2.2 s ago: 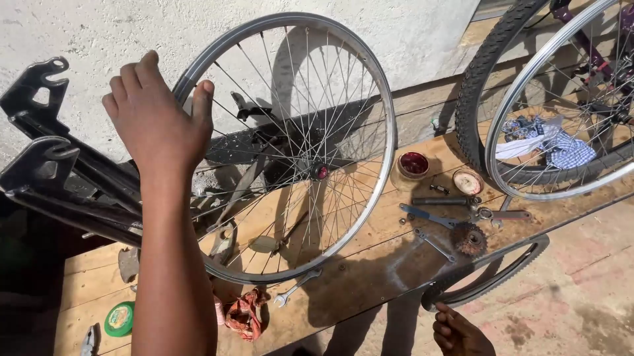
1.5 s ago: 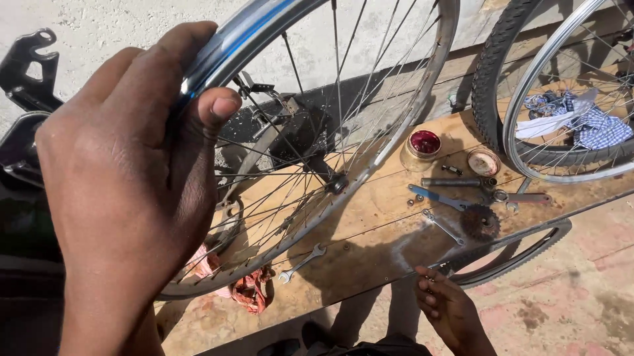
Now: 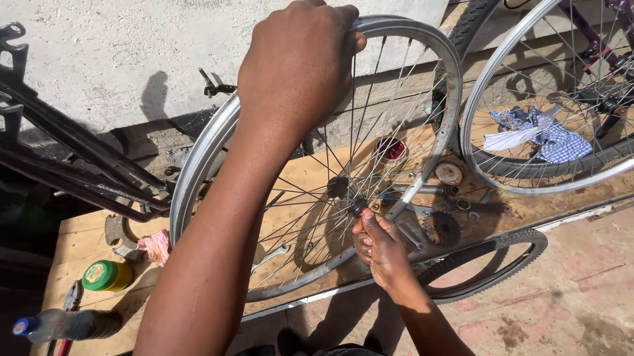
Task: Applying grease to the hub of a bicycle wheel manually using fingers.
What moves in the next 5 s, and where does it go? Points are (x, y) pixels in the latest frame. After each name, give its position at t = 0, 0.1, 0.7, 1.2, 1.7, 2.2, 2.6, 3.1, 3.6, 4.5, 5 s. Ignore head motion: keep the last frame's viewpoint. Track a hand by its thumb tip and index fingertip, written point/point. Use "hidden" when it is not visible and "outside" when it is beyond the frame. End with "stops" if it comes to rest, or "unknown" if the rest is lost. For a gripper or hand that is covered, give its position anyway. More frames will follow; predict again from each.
silver spoked bicycle wheel with blue rim tape: (335, 178) (335, 178) (342, 183) (343, 190) (346, 189) (346, 190) (345, 190) (337, 208) (303, 211) (309, 193) (311, 186)
left hand: (355, 39)/(333, 52) (356, 38)/(335, 51) (373, 41)/(352, 48) (382, 42)/(366, 51) (389, 43)/(380, 54) (369, 49)/(385, 52) (366, 51)/(375, 51) (285, 137)/(228, 148) (330, 128)/(322, 55) unknown
right hand: (366, 212)/(358, 231) (362, 214)/(357, 232) (377, 212)/(371, 236) (379, 211)/(375, 240) (382, 212)/(383, 239) (386, 214)/(381, 238) (381, 221)/(386, 248) (432, 263)/(416, 256) (370, 266)/(358, 256) (353, 259)/(343, 256) (350, 260)/(341, 256)

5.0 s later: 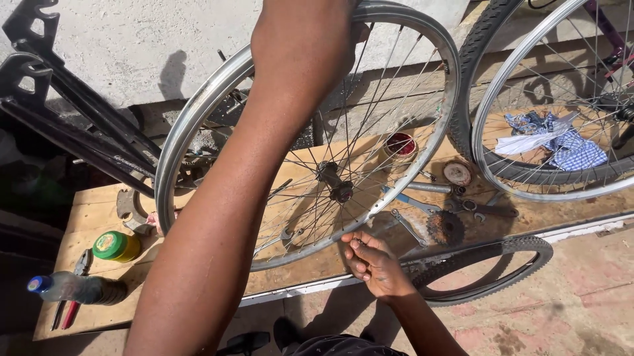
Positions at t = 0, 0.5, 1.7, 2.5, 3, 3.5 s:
silver spoked bicycle wheel with blue rim tape: (322, 161) (324, 156) (320, 159) (301, 166) hidden hidden
left hand: (349, 28)/(347, 4) (342, 19)/(346, 10) (334, 21)/(344, 17) (299, 73)/(284, 27) unknown
right hand: (353, 244)/(344, 240) (355, 195)/(342, 208) (348, 217)/(352, 225) (377, 257)/(368, 249) (347, 199)/(335, 213) (349, 187)/(339, 205)

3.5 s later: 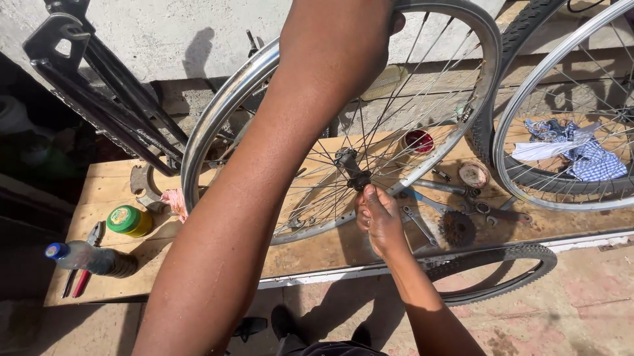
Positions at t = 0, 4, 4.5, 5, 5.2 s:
right hand: (369, 184)/(357, 201) (352, 232)/(351, 227) (359, 191)/(349, 199) (363, 183)/(350, 191) (362, 182)/(350, 193)

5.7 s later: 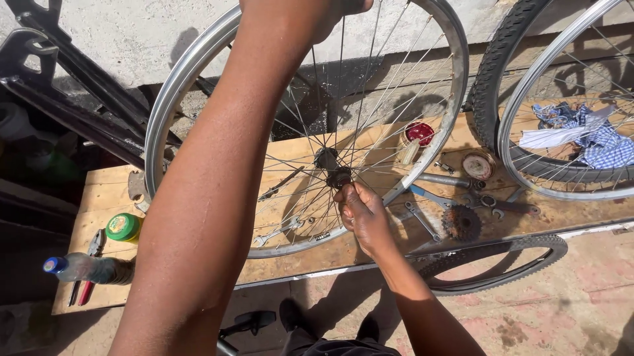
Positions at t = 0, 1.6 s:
silver spoked bicycle wheel with blue rim tape: (322, 146) (315, 157)
left hand: (298, 112)/(281, 93) (339, 65)/(338, 3)
right hand: (349, 187)/(337, 200) (327, 209)/(334, 210)

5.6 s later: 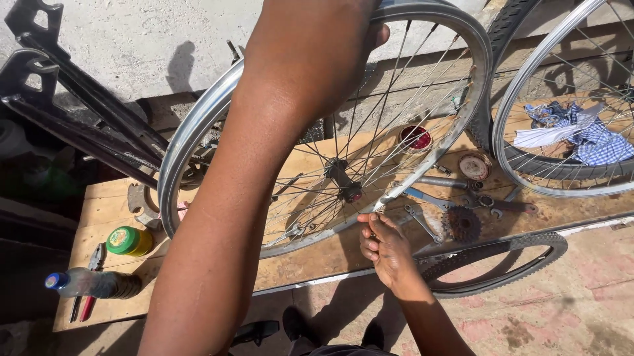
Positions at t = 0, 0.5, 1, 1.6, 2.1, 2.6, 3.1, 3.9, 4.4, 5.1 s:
silver spoked bicycle wheel with blue rim tape: (333, 158) (337, 155) (334, 154) (334, 156) (335, 160) (343, 175) (410, 313) outside (348, 351) (341, 156)
left hand: (380, 47)/outside (390, 40)/outside (381, 31)/outside (374, 30)/outside (376, 36)/outside (400, 50)/(384, 23) (382, 299)/(282, 241) outside (285, 324)/(327, 233) (353, 18)/outside
right hand: (371, 215)/(362, 218) (362, 202)/(347, 212) (366, 192)/(350, 210) (361, 195)/(349, 216) (362, 206)/(365, 220) (387, 243)/(384, 260) (481, 315)/(470, 310) outside outside (363, 190)/(351, 212)

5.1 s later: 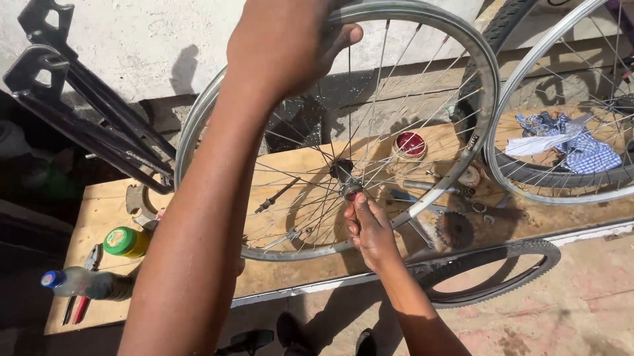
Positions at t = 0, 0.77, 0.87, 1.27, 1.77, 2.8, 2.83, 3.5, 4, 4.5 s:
silver spoked bicycle wheel with blue rim tape: (340, 156) (318, 143) (318, 144) (329, 146) (339, 149) (348, 150) (347, 151) (355, 161) (363, 171) (350, 179)
left hand: (353, 27)/(342, 6) (324, 20)/outside (325, 17)/(320, 7) (342, 19)/(337, 5) (352, 20)/(353, 6) (373, 27)/outside (374, 26)/(378, 0) unknown
right hand: (360, 192)/(348, 213) (349, 190)/(348, 212) (356, 197)/(352, 215) (378, 204)/(365, 200) (375, 204)/(365, 202) (374, 188)/(363, 204) (374, 188)/(363, 205) (373, 212)/(388, 203) (345, 221)/(358, 230) (330, 225)/(337, 237)

